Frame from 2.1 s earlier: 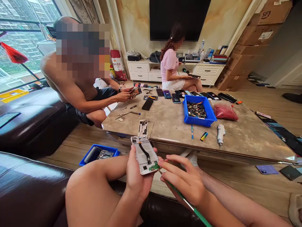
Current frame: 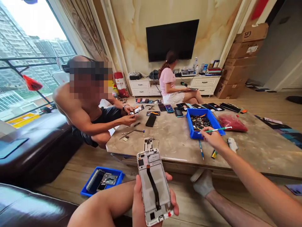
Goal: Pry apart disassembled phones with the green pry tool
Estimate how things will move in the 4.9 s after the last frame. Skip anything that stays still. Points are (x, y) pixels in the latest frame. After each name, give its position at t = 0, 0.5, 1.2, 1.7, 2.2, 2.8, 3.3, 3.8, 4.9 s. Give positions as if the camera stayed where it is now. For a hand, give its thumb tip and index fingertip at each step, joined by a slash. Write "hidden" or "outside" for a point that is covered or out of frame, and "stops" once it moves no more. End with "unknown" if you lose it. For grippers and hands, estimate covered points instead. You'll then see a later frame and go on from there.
white disassembled phone frame: (155, 187) (153, 188) (153, 197) (154, 214) (156, 214) (153, 205) (154, 199) (157, 199) (155, 195)
green pry tool: (217, 130) (221, 214) outside outside outside outside (206, 199) (209, 202) (215, 221)
left hand: (140, 185)/(157, 176) (143, 177)/(157, 168) (141, 189)/(155, 173) (139, 206)/(164, 196) (149, 218)/(167, 191) (146, 199)/(164, 186) (144, 189)/(165, 183) (151, 187)/(162, 175) (145, 186)/(164, 181)
right hand: (198, 128)/(200, 132) (191, 207)/(185, 206) (194, 219)/(188, 222) outside outside (191, 222)/(190, 226) (186, 207)/(187, 208) (187, 210)/(187, 212) (183, 214)/(184, 224)

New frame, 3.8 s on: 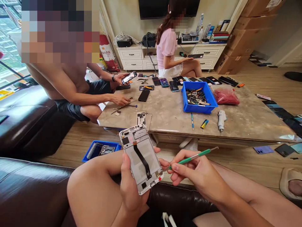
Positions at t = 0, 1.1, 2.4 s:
white disassembled phone frame: (141, 160) (141, 157) (154, 154)
green pry tool: (191, 158) (194, 171) (181, 157)
left hand: (134, 150)/(149, 140) (131, 150)/(152, 146) (147, 159)/(159, 150)
right hand: (170, 166)/(171, 168) (166, 169)/(167, 176) (162, 165)/(165, 166)

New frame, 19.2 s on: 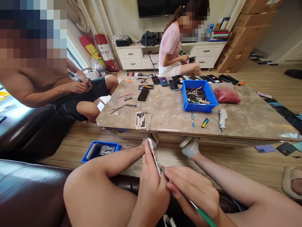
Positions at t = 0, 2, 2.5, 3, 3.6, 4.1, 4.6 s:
white disassembled phone frame: (154, 158) hidden (154, 150) (154, 152) hidden hidden hidden
green pry tool: (191, 201) (172, 168) (182, 176) (184, 180) (180, 183) (176, 155) (204, 169)
right hand: (181, 188)/(167, 175) (162, 151)/(162, 147) (167, 163)/(161, 157) (169, 164)/(163, 157) (166, 164)/(162, 157) (168, 143)/(170, 145) (178, 159)/(176, 159)

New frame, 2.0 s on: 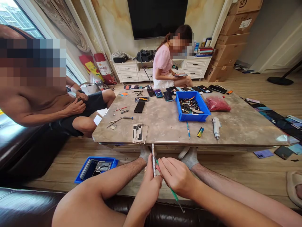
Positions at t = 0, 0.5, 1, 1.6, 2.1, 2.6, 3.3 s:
white disassembled phone frame: hidden (150, 168) (151, 170) hidden hidden hidden (157, 186)
green pry tool: (169, 186) (179, 195) (180, 200) (177, 203) (174, 169) (199, 186) (196, 211)
right hand: (159, 167)/(159, 163) (163, 182)/(158, 175) (166, 183)/(159, 175) (163, 182)/(158, 175) (165, 157)/(168, 159) (174, 176)/(172, 177) (180, 200)/(173, 196)

